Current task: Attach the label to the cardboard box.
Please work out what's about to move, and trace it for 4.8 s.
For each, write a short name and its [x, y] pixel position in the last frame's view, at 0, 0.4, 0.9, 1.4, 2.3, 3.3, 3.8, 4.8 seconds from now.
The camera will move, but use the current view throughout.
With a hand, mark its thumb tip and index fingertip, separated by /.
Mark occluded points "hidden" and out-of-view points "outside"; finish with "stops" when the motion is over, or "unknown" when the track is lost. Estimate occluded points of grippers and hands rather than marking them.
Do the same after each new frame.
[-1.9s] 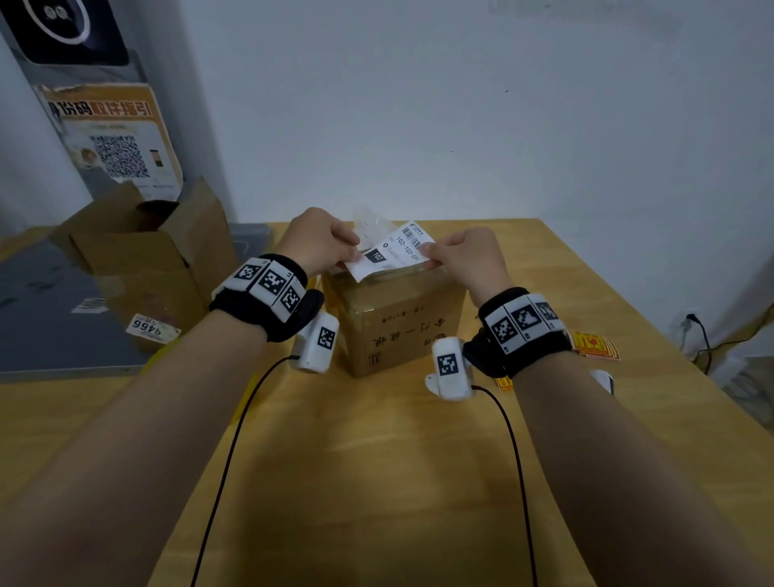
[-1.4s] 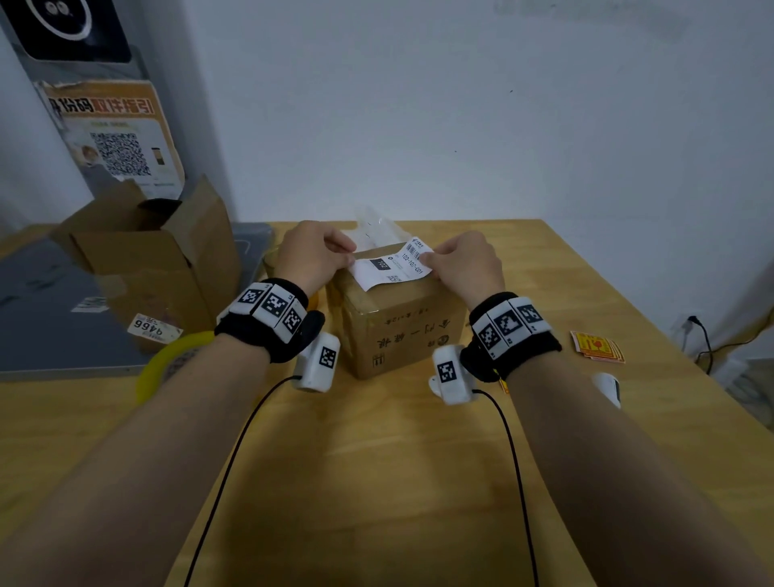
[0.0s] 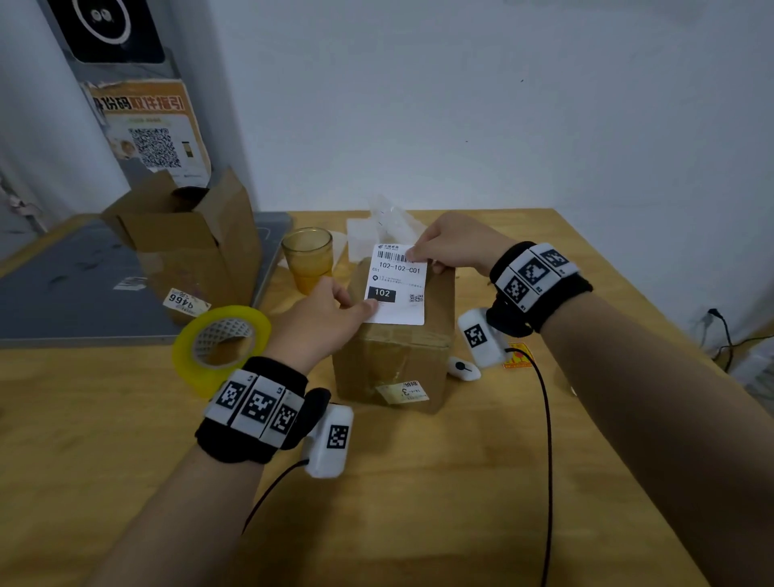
white shipping label: [397, 284] [396, 289] [396, 294] [396, 296] [394, 301] [396, 302] [387, 303] [398, 299]
left hand: [378, 295]/[349, 307] [379, 295]/[349, 305] [376, 297]/[347, 305] [365, 304]/[351, 311] [366, 305]/[353, 315] [368, 311]/[360, 298] stops
right hand: [407, 254]/[416, 263] [409, 260]/[426, 267] [417, 272]/[428, 224] [383, 305]/[367, 304] [378, 307]/[373, 328] [412, 274]/[405, 297] [383, 271]/[379, 288] [410, 259]/[421, 275]

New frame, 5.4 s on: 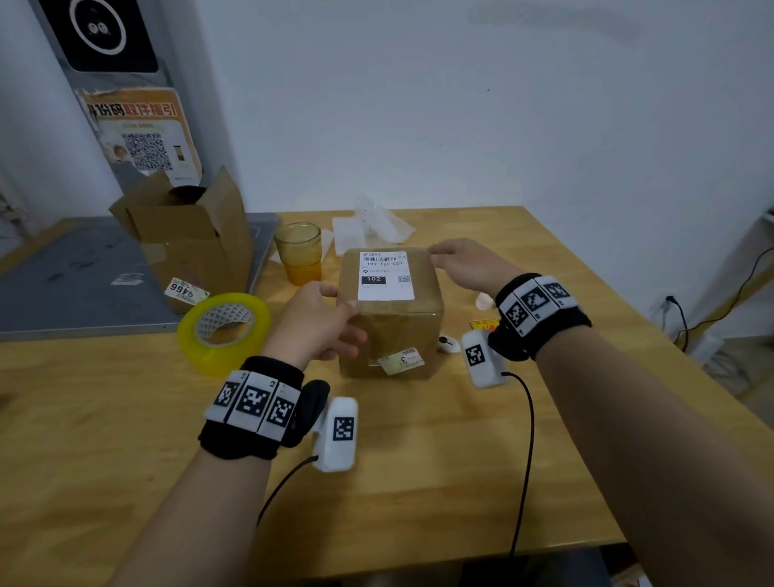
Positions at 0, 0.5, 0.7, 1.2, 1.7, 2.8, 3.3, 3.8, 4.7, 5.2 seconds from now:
white shipping label: [386, 276] [370, 247] [370, 243] [380, 237] stops
sealed cardboard box: [391, 312] [378, 282] [375, 275] [382, 269] stops
yellow and red fragile sticker: [484, 326] [487, 328] [481, 321] [480, 318] [428, 259] [414, 269] [415, 269] [409, 266] [473, 246] [542, 244]
white sticker backing paper: hidden hidden hidden hidden hidden hidden hidden hidden [452, 259] [502, 299]
left hand: [354, 294]/[338, 286] [367, 284]/[355, 257] [347, 276]/[356, 252] [351, 267]/[345, 244] [398, 252]/[400, 247] [388, 260]/[396, 266] [391, 263]/[400, 271] [392, 263]/[403, 278] [436, 264]/[443, 280] [499, 290]/[501, 286]
right hand: [436, 257]/[426, 251] [485, 331]/[500, 324] [475, 337]/[495, 320] [472, 335]/[487, 319] [417, 269]/[418, 275] [421, 265]/[427, 271] [420, 264]/[425, 270] [412, 262]/[418, 265] [480, 248]/[480, 258] [548, 239]/[553, 220]

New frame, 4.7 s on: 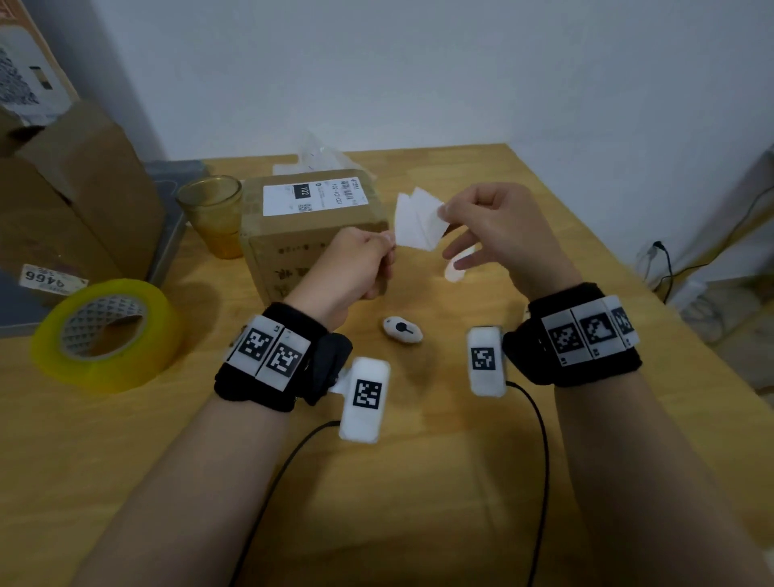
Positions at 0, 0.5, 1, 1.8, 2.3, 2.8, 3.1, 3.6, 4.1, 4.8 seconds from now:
yellow and red fragile sticker: [427, 215] [515, 210] [401, 218] [311, 244] [315, 267] [316, 260] stops
white sticker backing paper: [409, 225] [478, 273] [463, 286] stops
left hand: [387, 233]/[395, 256] [471, 263]/[473, 256] [409, 245]/[404, 238] [289, 249]/[288, 257] [304, 268]/[299, 274] [304, 260]/[300, 262] [305, 258]/[299, 261] [305, 254]/[300, 262] [304, 254]/[296, 267] [310, 238]/[294, 220]
right hand: [444, 211]/[445, 224] [536, 194]/[543, 167] [408, 210]/[407, 186] [332, 244]/[334, 245] [326, 263]/[331, 268] [328, 253]/[336, 262] [327, 250]/[336, 264] [328, 242]/[342, 266] [330, 203]/[350, 236] [313, 240]/[326, 211]

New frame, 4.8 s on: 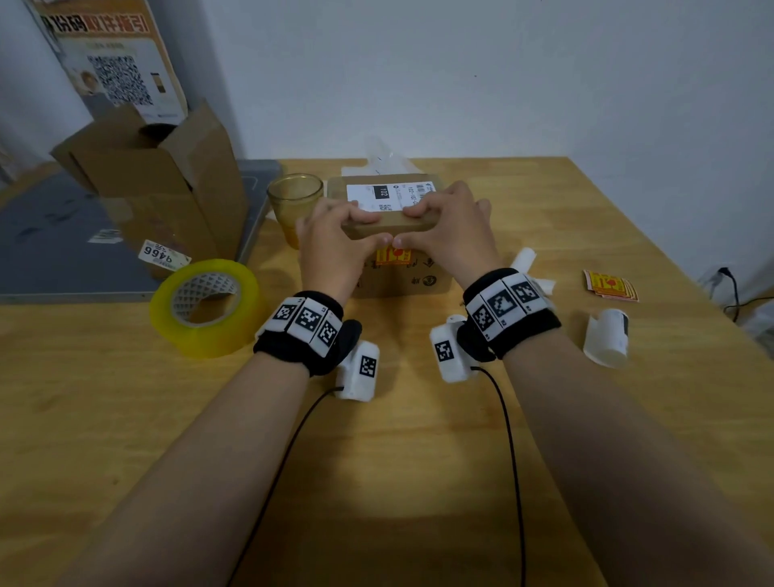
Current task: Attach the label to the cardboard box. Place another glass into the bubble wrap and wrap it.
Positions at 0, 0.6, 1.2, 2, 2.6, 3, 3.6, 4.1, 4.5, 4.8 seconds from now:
white shipping label: [391, 196] [391, 196] [391, 196] [391, 196] [439, 185] [468, 152] stops
sealed cardboard box: [391, 234] [385, 233] [387, 233] [388, 233] [438, 223] [466, 184] [467, 173] stops
open cardboard box: [160, 189] [160, 189] [160, 189] [160, 189] [160, 189] [160, 189] [160, 189] [137, 164] [154, 152] [49, 2]
left hand: [389, 234]/[376, 217] [378, 244]/[362, 217] [380, 261]/[359, 212] [381, 256]/[359, 210] [401, 208]/[419, 209] [472, 172]/[483, 177] [348, 111]/[359, 92] [166, 161]/[127, 120] [61, 102]/[70, 85] outside
right hand: [391, 235]/[405, 210] [379, 244]/[415, 216] [405, 266]/[424, 202] [404, 264]/[423, 211] [417, 230]/[440, 195] [486, 191]/[478, 166] [377, 130]/[373, 126] [300, 147]/[292, 152] [301, 149]/[290, 157] [326, 127]/[316, 134]

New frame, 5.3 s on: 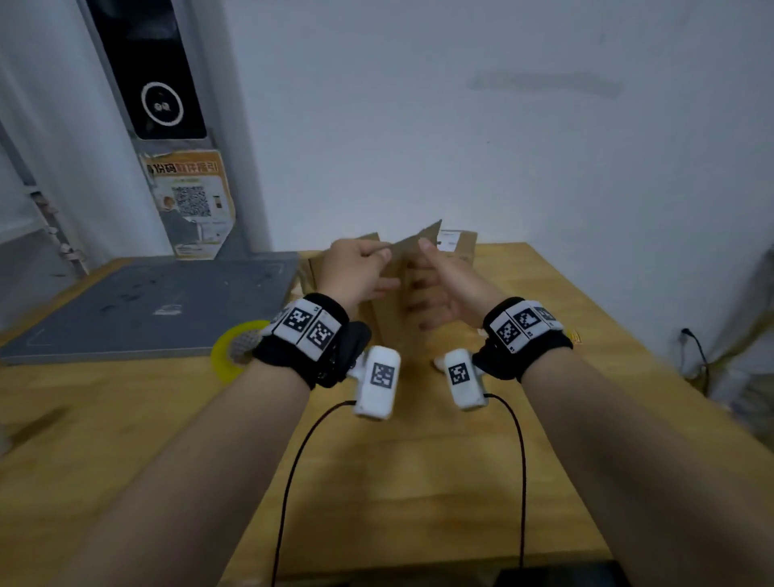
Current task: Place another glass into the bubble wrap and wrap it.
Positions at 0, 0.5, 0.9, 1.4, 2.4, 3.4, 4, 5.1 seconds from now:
open cardboard box: [389, 290] [375, 318] [368, 320] [372, 322] [384, 316] [409, 276] [416, 265] [220, 270]
amber drinking glass: hidden hidden hidden hidden hidden [322, 284] [320, 285] [290, 191]
left hand: [386, 251]/[394, 245] [359, 236]/[372, 240] [324, 286]/[336, 271] [348, 319]/[326, 295] [362, 298]/[353, 288] [315, 276]/[305, 266] [316, 282]/[317, 279] [287, 189]/[282, 184]
right hand: [417, 239]/[409, 262] [418, 278]/[411, 288] [425, 286]/[416, 292] [427, 292]/[422, 296] [430, 280]/[432, 284] [485, 245]/[480, 232] [497, 244]/[494, 235] [341, 256]/[336, 262]

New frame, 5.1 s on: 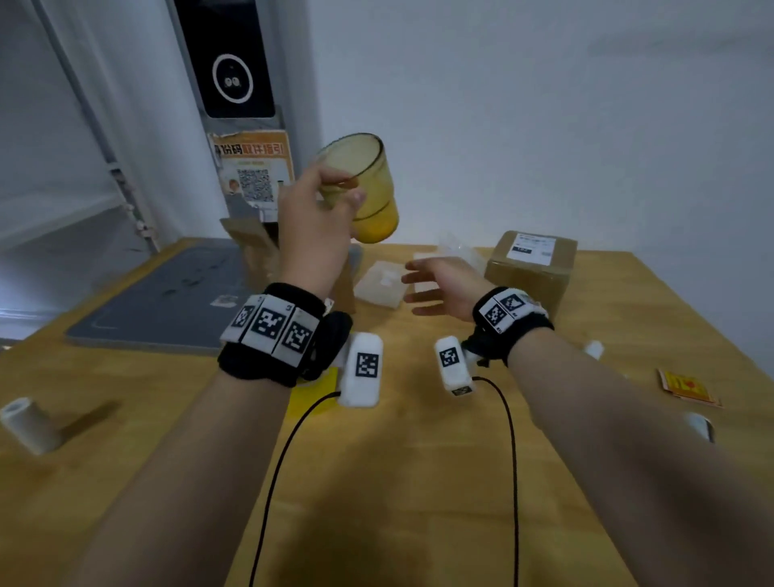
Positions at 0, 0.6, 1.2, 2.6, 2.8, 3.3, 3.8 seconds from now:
amber drinking glass: [362, 188] [415, 239] [400, 242] [403, 257] [403, 256] [399, 250] [378, 205]
clear bubble wrap piece: [460, 252] [460, 252] [448, 249] [435, 397] stops
clear bubble wrap piece: [426, 274] [426, 274] [426, 274] [426, 274] [442, 264] [445, 221] [472, 219]
left hand: [359, 185]/[354, 180] [412, 235]/[412, 230] [396, 237]/[394, 234] [395, 245]/[393, 240] [397, 246]/[396, 241] [392, 243]/[390, 236] [358, 195]/[355, 187]
right hand: [412, 265]/[405, 271] [443, 287]/[453, 276] [439, 259]/[444, 273] [439, 279]/[452, 278] [428, 281]/[447, 280] [467, 224]/[461, 212] [538, 212]/[519, 188]

